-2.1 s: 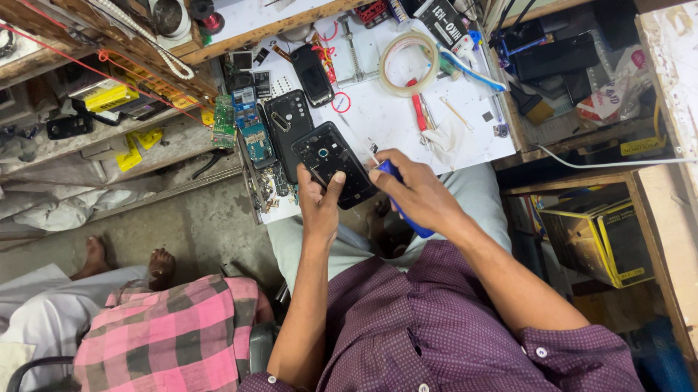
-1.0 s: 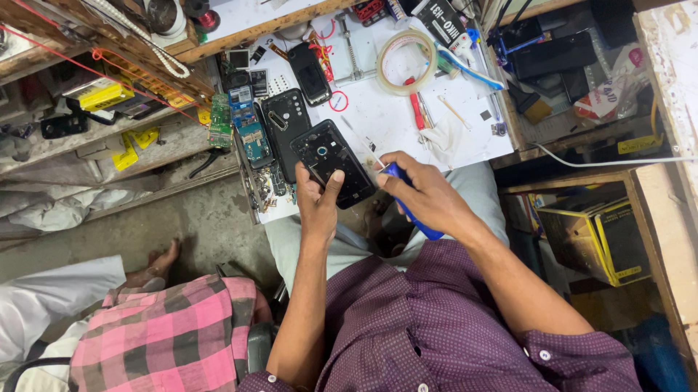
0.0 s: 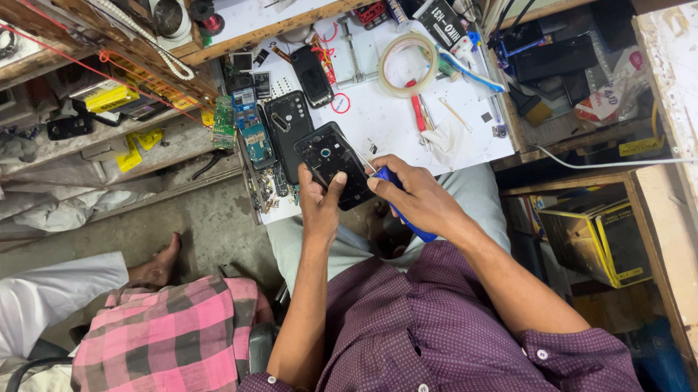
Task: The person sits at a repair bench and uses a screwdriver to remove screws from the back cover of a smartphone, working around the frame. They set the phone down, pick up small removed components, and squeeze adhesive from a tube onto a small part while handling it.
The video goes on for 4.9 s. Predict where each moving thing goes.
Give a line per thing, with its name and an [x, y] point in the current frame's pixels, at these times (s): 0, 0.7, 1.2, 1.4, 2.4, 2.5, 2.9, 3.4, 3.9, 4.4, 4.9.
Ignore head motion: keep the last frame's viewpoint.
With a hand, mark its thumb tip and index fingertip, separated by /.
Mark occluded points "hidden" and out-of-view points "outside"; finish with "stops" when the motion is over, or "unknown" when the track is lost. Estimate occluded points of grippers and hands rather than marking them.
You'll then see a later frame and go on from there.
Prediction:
black smartphone with back cover removed: [335, 164] [335, 165] [335, 165] [335, 165] [337, 165] [337, 164] [337, 166] [342, 169] [345, 170] stops
blue-handled screwdriver: [396, 194] [393, 194] [396, 194] [396, 194] [396, 195] [397, 194] [399, 192] [413, 164] [415, 163] [418, 159] [423, 160]
left hand: [344, 173]/[324, 155] [344, 173]/[325, 155] [344, 173]/[326, 155] [344, 173]/[326, 155] [345, 173]/[328, 156] [344, 173]/[327, 156] [343, 174]/[326, 155] [348, 175]/[331, 148] [350, 176]/[336, 148] stops
right hand: [371, 184]/[369, 173] [367, 186]/[367, 176] [373, 185]/[370, 176] [372, 185]/[370, 175] [373, 184]/[369, 176] [374, 183]/[370, 174] [377, 183]/[374, 171] [403, 177]/[404, 144] [405, 173]/[405, 143] [408, 169]/[410, 138] [415, 170]/[416, 141]

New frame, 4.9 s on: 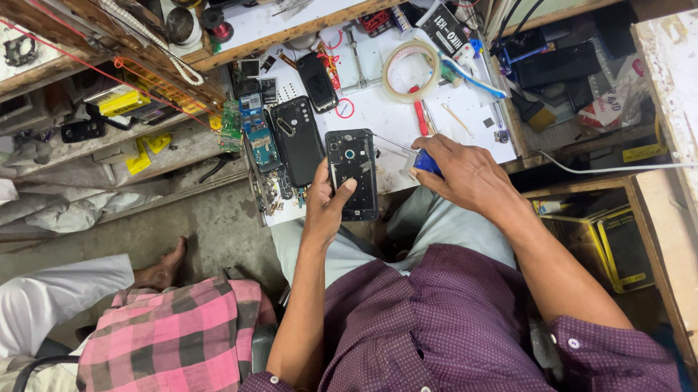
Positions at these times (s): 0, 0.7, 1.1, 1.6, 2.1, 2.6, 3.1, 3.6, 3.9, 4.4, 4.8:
black smartphone with back cover removed: [351, 174] [349, 174] [351, 174] [355, 174] [341, 172] [323, 165] [324, 165] [325, 167] [327, 166] [331, 168] [353, 173]
blue-handled screwdriver: [425, 163] [423, 161] [426, 162] [419, 162] [424, 176] [419, 223] [411, 213] [405, 205] [401, 202] [393, 180] [419, 156]
left hand: [355, 180]/[343, 151] [353, 178]/[345, 151] [354, 178]/[344, 151] [357, 180]/[345, 150] [342, 173]/[329, 145] [321, 169]/[313, 154] [322, 170]/[313, 155] [323, 172]/[313, 156] [326, 172]/[316, 155] [329, 174]/[322, 158] [350, 180]/[346, 160]
right hand: [417, 174]/[418, 144] [415, 171]/[417, 141] [417, 172]/[418, 142] [411, 173]/[412, 142] [413, 185]/[413, 157] [407, 232]/[407, 206] [399, 222]/[399, 196] [392, 212]/[394, 186] [387, 211]/[389, 184] [377, 187]/[380, 163] [386, 160]/[398, 138]

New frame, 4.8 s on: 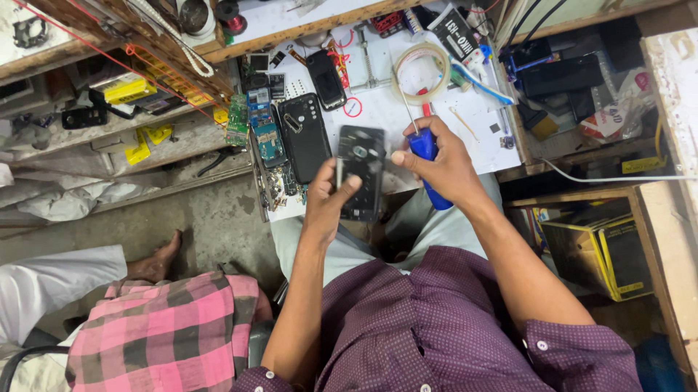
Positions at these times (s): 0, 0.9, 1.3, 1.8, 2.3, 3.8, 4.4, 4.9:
black smartphone with back cover removed: [360, 172] [360, 170] [364, 172] [369, 173] [372, 174] [367, 190] [362, 201] [361, 201]
blue-handled screwdriver: [428, 158] [440, 189] [441, 198] [416, 211] [401, 213] [407, 214] stops
left hand: [357, 179]/[354, 159] [345, 182]/[338, 168] [350, 184]/[349, 173] [354, 183]/[355, 173] [359, 185]/[357, 176] [360, 188]/[354, 178] [359, 186]/[358, 181] [359, 184]/[359, 181]
right hand: [395, 160]/[407, 139] [426, 191]/[429, 174] [429, 201]/[436, 178] [402, 216]/[409, 187] [389, 220]/[393, 190] [395, 224]/[398, 193] stops

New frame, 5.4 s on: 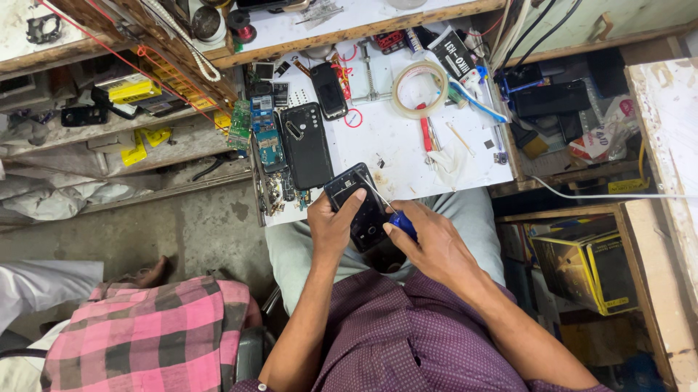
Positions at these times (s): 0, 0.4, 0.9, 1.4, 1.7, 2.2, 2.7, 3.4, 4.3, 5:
black smartphone with back cover removed: [361, 208] [360, 207] [317, 205] [309, 205] [312, 205] [319, 205] [320, 207] [341, 207] [384, 210] [351, 206]
blue-handled screwdriver: [401, 223] [415, 220] [472, 158] [471, 143] [475, 151] [478, 130] [477, 146] stops
left hand: [360, 192]/[360, 189] [360, 192]/[359, 191] [304, 187]/[301, 181] [296, 189]/[292, 183] [300, 187]/[295, 180] [307, 189]/[302, 183] [308, 190]/[304, 183] [333, 189]/[333, 183] [359, 225]/[356, 204] [329, 203]/[371, 188]
right hand: [390, 228]/[393, 207] [401, 223]/[407, 198] [450, 164]/[472, 135] [451, 131]/[483, 92] [478, 122]/[500, 89] [468, 132]/[480, 114] [430, 162]/[425, 147] [460, 147]/[450, 134] [421, 197]/[413, 188] [358, 150]/[350, 150]

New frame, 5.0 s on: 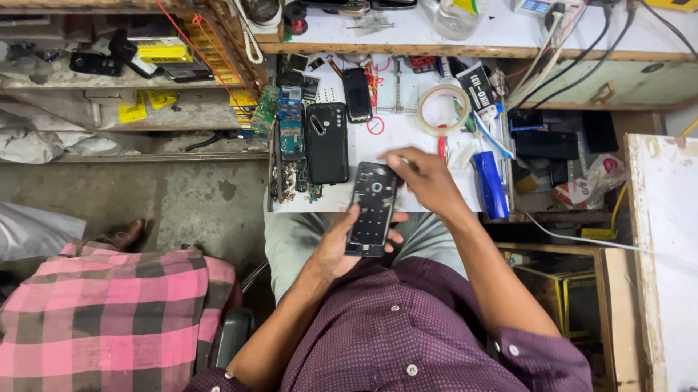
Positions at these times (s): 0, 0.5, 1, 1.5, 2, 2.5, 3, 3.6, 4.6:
black smartphone with back cover removed: [371, 209] [296, 213] [330, 185] [386, 169] [386, 169] [386, 169] [386, 169] [391, 177] [337, 162]
small oblong camera lens cover: [317, 125] [316, 122] [384, 141] [414, 170] [403, 177] [401, 177] [403, 181] [421, 203] [415, 195]
left hand: [353, 203]/[392, 196] [264, 213]/[310, 193] [329, 184]/[335, 167] [399, 173]/[400, 162] [393, 169]/[395, 170] [393, 169]/[394, 169] [388, 170]/[395, 164] [393, 191]/[379, 157] [349, 201]/[318, 153]
right hand: [387, 159]/[378, 156] [307, 131]/[297, 108] [385, 129]/[383, 116] [417, 174]/[424, 160] [406, 186]/[416, 163] [402, 189]/[412, 167] [407, 189]/[410, 177] [434, 202]/[434, 199] [422, 199]/[423, 195]

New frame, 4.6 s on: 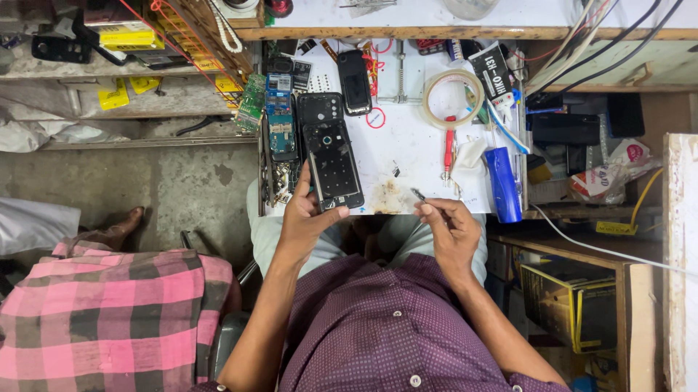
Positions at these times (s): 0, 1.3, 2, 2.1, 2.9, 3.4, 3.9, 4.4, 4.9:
black smartphone with back cover removed: [333, 166] [327, 140] stops
small oblong camera lens cover: [419, 195] [385, 191] [370, 191] [373, 191] [372, 192] [371, 193] [378, 188] [382, 172] hidden
black and white adhesive tube: [493, 74] [493, 74] [493, 74] [493, 74] [493, 74] [493, 74] [493, 72] [536, 115] [410, 189]
left hand: [346, 210]/[311, 155] [376, 199]/[381, 191] [369, 197]/[369, 178] [371, 196]/[372, 178] [370, 197]/[371, 182] [369, 198]/[366, 189] [377, 194]/[382, 188] [376, 188]/[383, 179] [409, 186]/[412, 193]
right hand: [427, 207]/[428, 202] [388, 206]/[393, 197] [462, 202]/[467, 206] [489, 193]/[499, 201] [502, 165]/[508, 162] [504, 89]/[517, 58] [495, 95]/[502, 69] [549, 139]/[567, 133] [438, 208]/[447, 196]

